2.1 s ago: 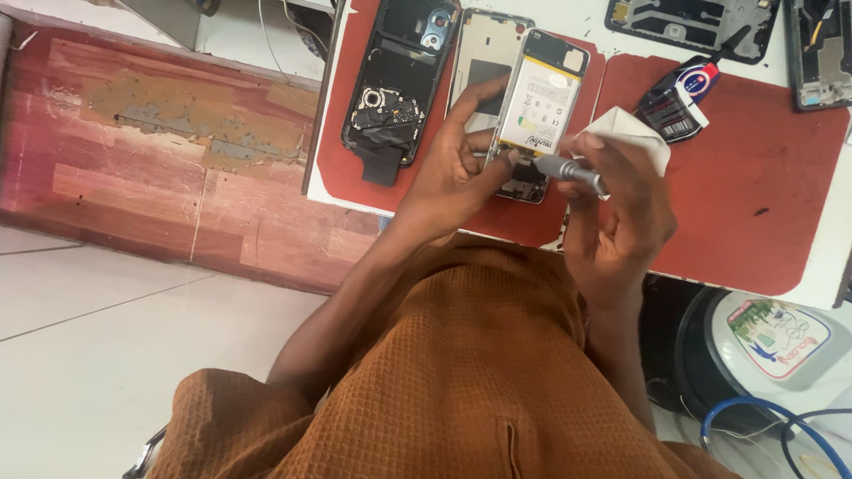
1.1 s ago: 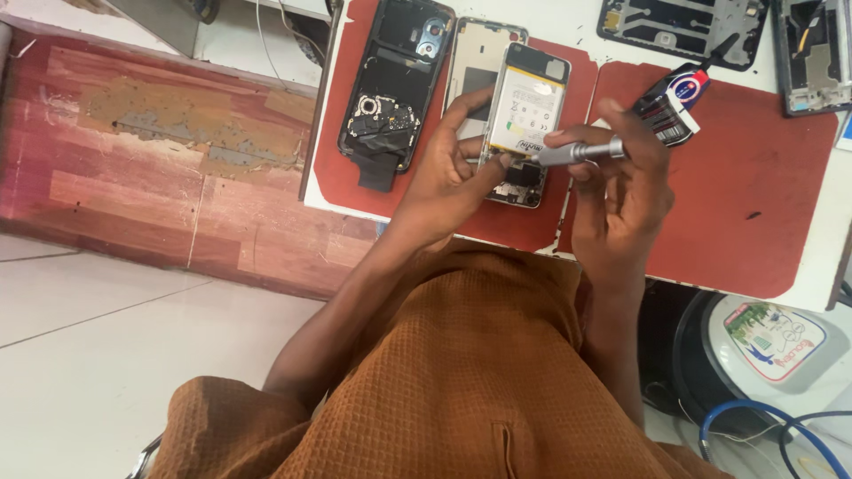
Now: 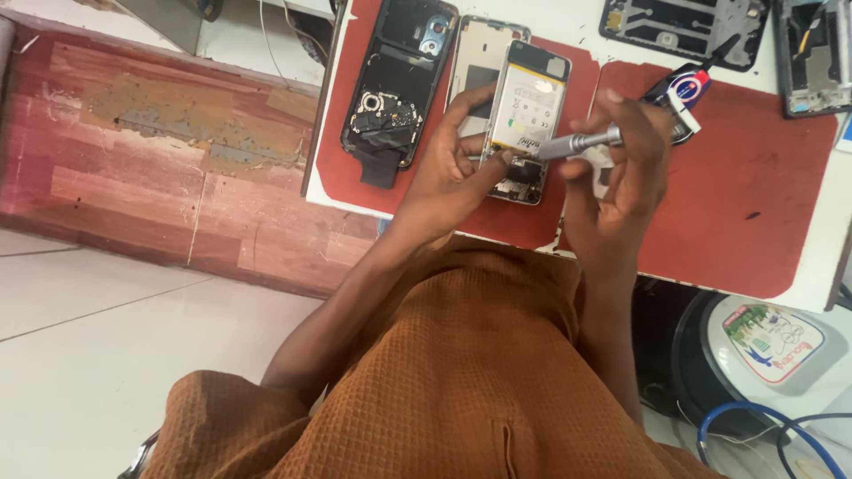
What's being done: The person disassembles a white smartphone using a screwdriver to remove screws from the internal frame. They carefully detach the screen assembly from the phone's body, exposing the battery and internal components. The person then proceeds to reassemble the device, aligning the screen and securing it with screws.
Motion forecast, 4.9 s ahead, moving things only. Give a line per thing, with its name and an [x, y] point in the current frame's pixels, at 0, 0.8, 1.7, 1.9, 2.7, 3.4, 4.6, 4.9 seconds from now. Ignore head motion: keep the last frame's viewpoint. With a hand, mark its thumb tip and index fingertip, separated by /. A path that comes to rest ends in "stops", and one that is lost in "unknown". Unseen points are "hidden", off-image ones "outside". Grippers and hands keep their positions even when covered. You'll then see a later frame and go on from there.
white smartphone: [527, 121] [522, 123] [525, 123] [523, 122] [402, 56] [369, 57] [495, 116] [492, 111]
silver precision screwdriver: [572, 144] [566, 151] [564, 157] [568, 149] [575, 101] [560, 50] [593, 121] [591, 122]
left hand: [509, 163]/[495, 86] [509, 161]/[497, 88] [508, 161]/[497, 87] [511, 156]/[498, 87] [379, 77]/[382, 11] [361, 81]/[331, 29] [515, 150]/[514, 130] [511, 147]/[509, 133]
right hand: [558, 147]/[607, 97] [557, 153]/[600, 107] [553, 152]/[600, 106] [552, 158]/[610, 112] [562, 103]/[648, 53] [549, 55]/[601, 14] [588, 129]/[656, 77] [584, 130]/[658, 77]

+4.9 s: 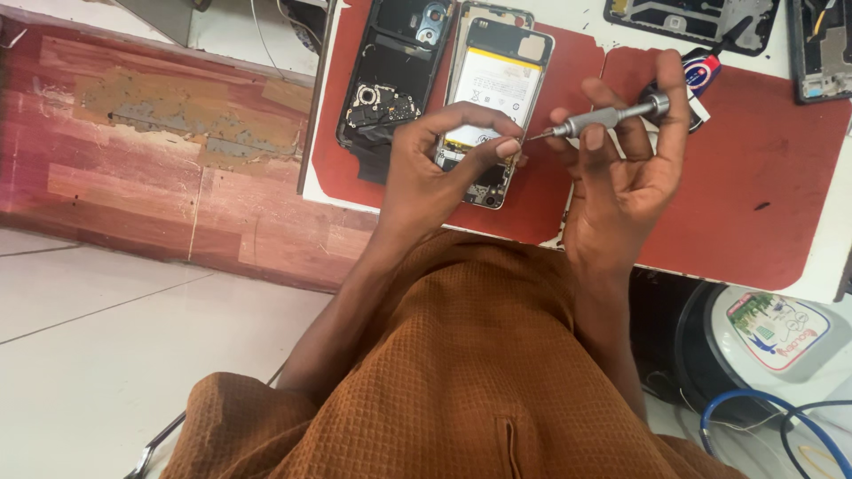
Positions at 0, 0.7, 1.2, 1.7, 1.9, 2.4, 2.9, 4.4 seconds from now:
white smartphone: [497, 110] [500, 110] [489, 103] [490, 106] [490, 107] [482, 104] [481, 104] [479, 96]
silver precision screwdriver: [598, 120] [611, 127] [610, 153] [602, 148] [604, 146] [628, 139] [628, 139] [592, 126]
left hand: [516, 147]/[514, 133] [514, 144]/[517, 131] [504, 136]/[515, 100] [503, 137]/[515, 102] [508, 138]/[515, 100] [497, 164]/[508, 103] [498, 166]/[508, 97] [501, 141]/[504, 95]
right hand: [591, 129]/[668, 72] [591, 138]/[711, 92] [584, 159]/[705, 119] [574, 151]/[693, 112] [582, 154]/[698, 112] [620, 147]/[713, 108] [618, 146]/[712, 109] [581, 135]/[666, 89]

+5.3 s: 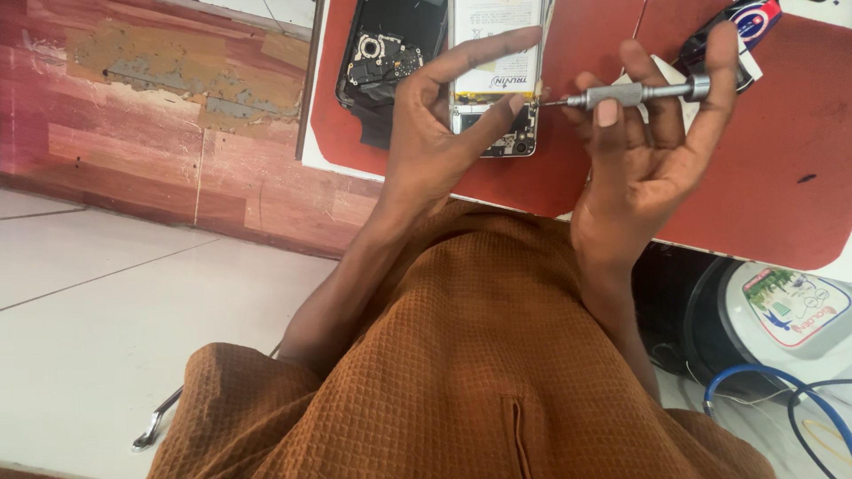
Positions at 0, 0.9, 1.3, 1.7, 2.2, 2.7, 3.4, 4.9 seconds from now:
white smartphone: [495, 53] [495, 52] [491, 48] [491, 49] [489, 53] [491, 54] [489, 50] [376, 22]
silver precision screwdriver: [626, 96] [611, 110] [588, 99] [591, 90] [587, 88] [592, 85] [588, 80] outside
left hand: [521, 103]/[525, 50] [523, 103]/[528, 41] [518, 99]/[526, 38] [512, 88]/[522, 41] [483, 84]/[517, 40] [482, 85]/[518, 35] [500, 100]/[517, 22] [356, 38]/outside
right hand: [604, 107]/[718, 59] [579, 121]/[691, 80] [566, 118]/[639, 60] [575, 109]/[636, 52] [589, 93]/[631, 43] [571, 88]/[630, 28] [571, 85]/[645, 25] [529, 7]/outside

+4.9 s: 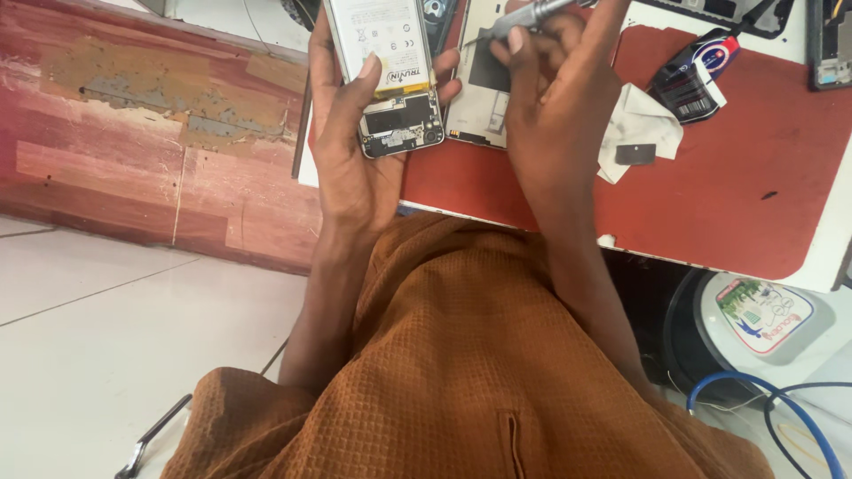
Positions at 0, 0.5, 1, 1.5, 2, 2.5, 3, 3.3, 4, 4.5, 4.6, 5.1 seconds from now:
white smartphone: [383, 51] [398, 60] [463, 77] [469, 78] [468, 77] [493, 79] stops
silver precision screwdriver: [526, 16] [608, 52] [615, 102] [636, 109] [636, 114] [630, 142] [578, 141] [580, 141] [611, 136] [611, 138] [612, 141] [579, 147]
left hand: [366, 66]/outside [456, 93]/[425, 37] [526, 136]/[523, 117] [530, 132]/[528, 118] [527, 133]/[524, 116] [440, 80]/[434, 10] [420, 73]/[469, 29] [419, 73]/[468, 33] [432, 71]/[481, 32] [437, 73]/[487, 31] [441, 73]/[486, 30] [440, 73]/[475, 30]
right hand: [525, 38]/outside [592, 65]/outside [600, 113]/[690, 37] [611, 125]/[740, 67] [604, 123]/[748, 76] [615, 151]/[736, 101] [547, 154]/[660, 85] [548, 153]/[664, 85] [606, 146]/[693, 94] [595, 149]/[689, 97] [594, 149]/[693, 102] [554, 154]/[654, 100]

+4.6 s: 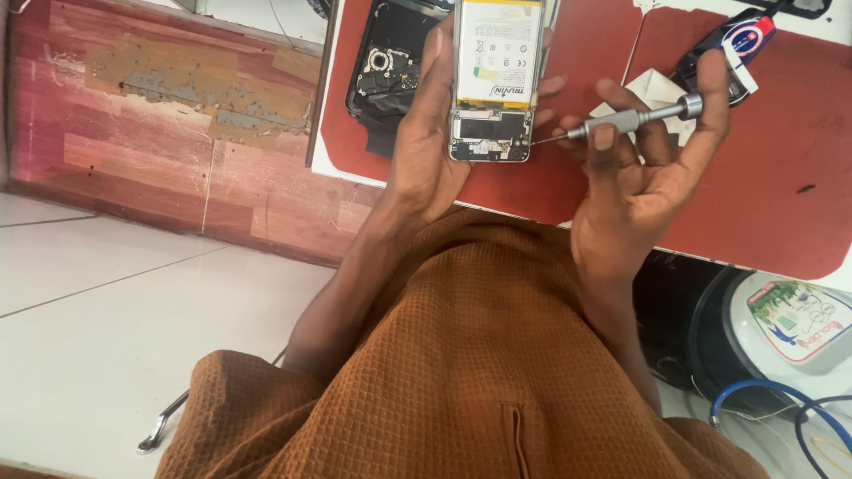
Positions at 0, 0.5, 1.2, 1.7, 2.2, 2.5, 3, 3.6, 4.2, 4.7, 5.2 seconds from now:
silver precision screwdriver: [619, 124] [582, 130] [551, 137] [557, 125] [556, 126] [549, 137] [535, 154] [494, 160] [501, 161] [498, 162] [487, 167]
left hand: [440, 55]/[488, 10] [439, 55]/[476, 10] [429, 53]/[482, 12] [429, 58]/[470, 8] [431, 58]/[466, 9] [431, 59]/[474, 10] [433, 62]/[479, 13] [432, 57]/[477, 6] [424, 56]/[478, 3] [426, 58]/[476, 8] [420, 55]/[483, 7]
right hand: [598, 132]/[706, 81] [555, 137]/[664, 79] [521, 144]/[627, 86] [533, 135]/[653, 55] [535, 144]/[649, 61] [525, 149]/[644, 77] [514, 167]/[604, 96] [501, 169]/[517, 139] [531, 156]/[528, 130] [521, 156]/[512, 142] [503, 160]/[506, 152]

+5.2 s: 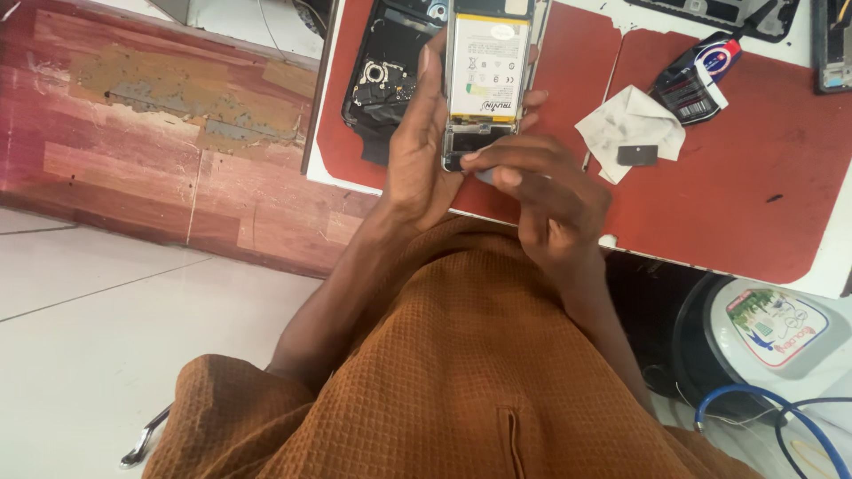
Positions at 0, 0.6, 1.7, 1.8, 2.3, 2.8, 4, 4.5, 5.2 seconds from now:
white smartphone: [487, 77] [485, 77] [538, 120] [575, 142] [544, 195] [544, 136] [706, 110] [663, 121] [668, 136]
silver precision screwdriver: [486, 176] [478, 177] [783, 107] [777, 118] [736, 156] stops
left hand: [418, 70]/[479, 26] [421, 66]/[482, 34] [526, 163]/[523, 93] [533, 187]/[555, 124] [537, 212]/[577, 227] [505, 123]/[532, 87] [475, 98]/[470, 73] [481, 137]/[505, 91] [580, 126]/[581, 111]
right hand: [498, 170]/[502, 162] [491, 184]/[485, 180] [764, 128]/[802, 91] [757, 127]/[799, 92] [677, 218]/[614, 196] [539, 188]/[545, 137] [698, 125]/[677, 97] [640, 141]/[644, 129] [645, 156]/[648, 130]

